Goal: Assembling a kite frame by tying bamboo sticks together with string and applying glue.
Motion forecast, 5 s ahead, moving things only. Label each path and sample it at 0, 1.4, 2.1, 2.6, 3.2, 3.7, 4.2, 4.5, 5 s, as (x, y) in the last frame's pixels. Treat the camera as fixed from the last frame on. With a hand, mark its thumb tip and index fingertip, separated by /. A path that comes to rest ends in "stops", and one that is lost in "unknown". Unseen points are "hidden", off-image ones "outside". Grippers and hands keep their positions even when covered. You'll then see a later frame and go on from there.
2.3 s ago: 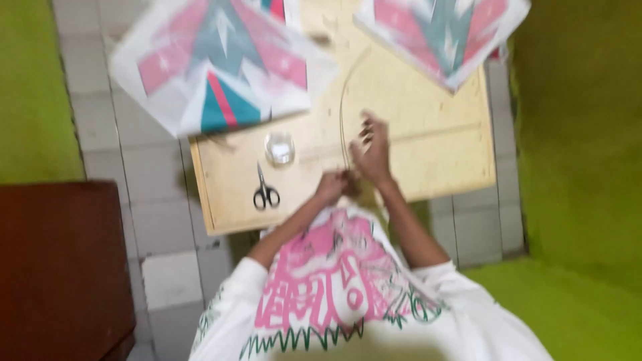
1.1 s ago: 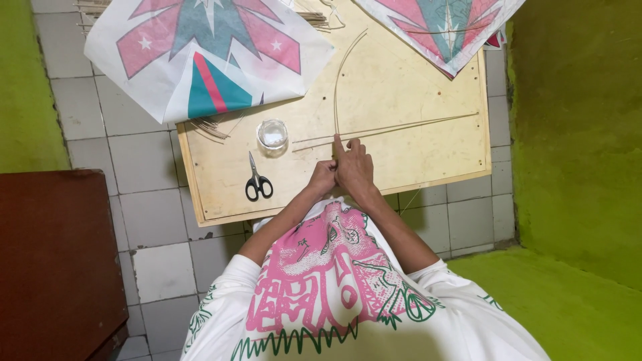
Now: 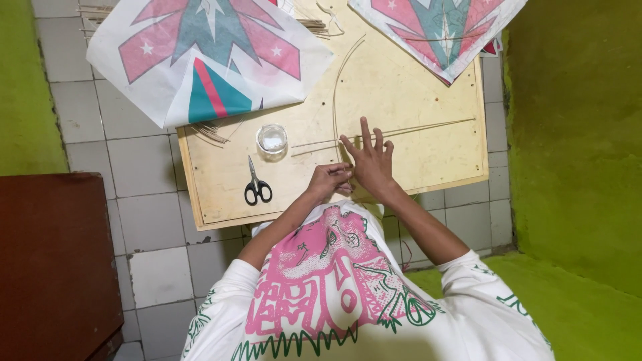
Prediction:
left hand: (353, 174)/(352, 166) (352, 174)/(352, 166) (350, 174)/(351, 165) (351, 174)/(351, 166) (354, 176)/(353, 167) (354, 177)/(353, 166) (334, 185)/(344, 169) (321, 165)/(328, 149) (329, 165)/(332, 152)
right hand: (358, 161)/(342, 140) (357, 165)/(340, 142) (348, 166)/(338, 138) (359, 166)/(341, 142) (346, 155)/(340, 139) (346, 157)/(338, 141) (279, 156)/(272, 141) (264, 152)/(270, 139) (266, 151)/(278, 142)

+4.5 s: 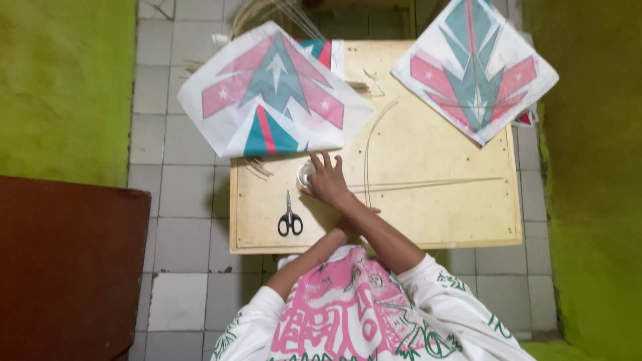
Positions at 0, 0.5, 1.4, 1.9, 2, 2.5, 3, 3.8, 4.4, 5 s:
left hand: (353, 210)/(361, 196) (360, 211)/(364, 199) (380, 222)/(381, 214) stops
right hand: (302, 191)/(309, 180) (304, 191)/(316, 184) (387, 195)/(389, 176) (386, 209)/(376, 186) (385, 209)/(374, 186) (386, 211)/(380, 188) (388, 220)/(380, 189) (390, 219)/(387, 186) (388, 219)/(385, 188) (379, 214)/(371, 187)

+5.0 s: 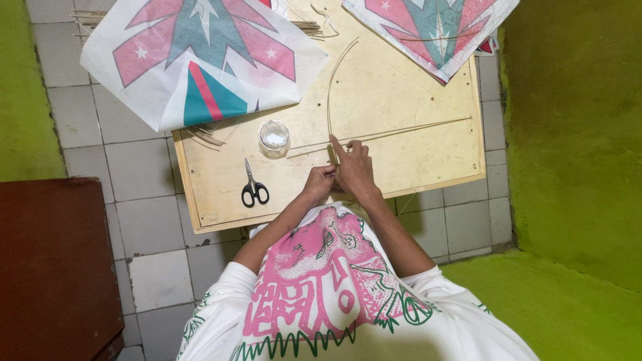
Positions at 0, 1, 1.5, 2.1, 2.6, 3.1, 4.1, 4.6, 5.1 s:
bamboo kite frame of crossed curved and straight sticks: (334, 142) (333, 142) (334, 142) (334, 142) (333, 144) (333, 140) (323, 149) stops
left hand: (347, 174)/(346, 168) (349, 176)/(348, 167) (348, 175)/(347, 167) (345, 178)/(344, 170) (311, 159)/(310, 148) (297, 155)/(297, 142) (340, 183)/(335, 176) stops
right hand: (344, 167)/(333, 139) (342, 175)/(337, 141) (361, 174)/(352, 140) (289, 152)/(280, 130) (270, 152)/(277, 140) (270, 149)/(274, 136) (339, 168)/(349, 144) (346, 174)/(345, 142) (348, 174)/(347, 144)

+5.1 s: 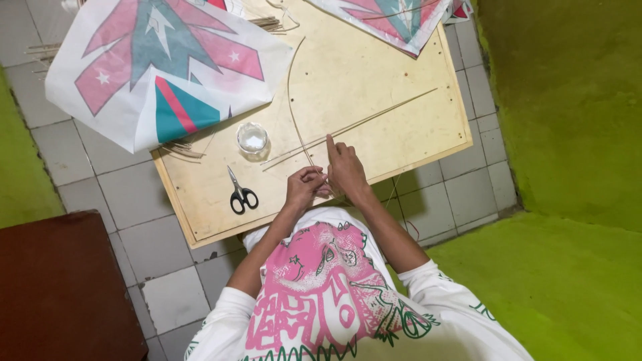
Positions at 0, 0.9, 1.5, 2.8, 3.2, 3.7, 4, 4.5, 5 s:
right hand: (335, 168)/(329, 138) (326, 168)/(313, 146) (349, 156)/(339, 135) (338, 164)/(328, 139) (353, 157)/(344, 133) (321, 162)/(309, 142) (261, 162)/(255, 147) (255, 158)/(256, 143) (352, 147)/(354, 122)

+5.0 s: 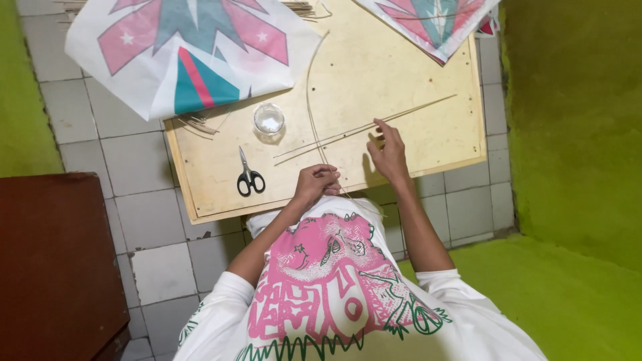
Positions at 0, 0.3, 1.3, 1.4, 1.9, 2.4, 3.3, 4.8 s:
right hand: (371, 142)/(376, 117) (367, 154)/(367, 128) (367, 156)/(361, 133) (373, 153)/(369, 129) (376, 148)/(374, 123) (374, 146)/(371, 122) (385, 150)/(378, 126) (328, 116)/(318, 89)

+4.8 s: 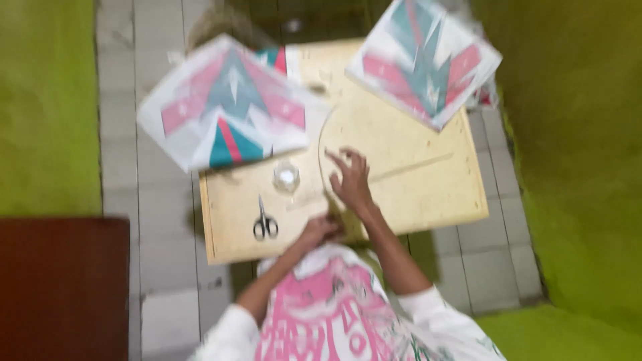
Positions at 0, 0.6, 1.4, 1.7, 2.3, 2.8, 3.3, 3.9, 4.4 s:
left hand: (341, 222)/(339, 213) (338, 233)/(340, 227) (340, 239)/(341, 231) (338, 240)/(338, 234) (343, 239)/(340, 232) (344, 230)/(339, 226) (345, 234)/(341, 229) stops
right hand: (336, 173)/(327, 152) (293, 191)/(289, 174) (292, 193)/(295, 184) (289, 197)/(290, 186) (368, 202)/(376, 178) (392, 210)/(403, 184) (385, 206)/(396, 186) (390, 201)/(398, 187) (394, 201)/(405, 187)

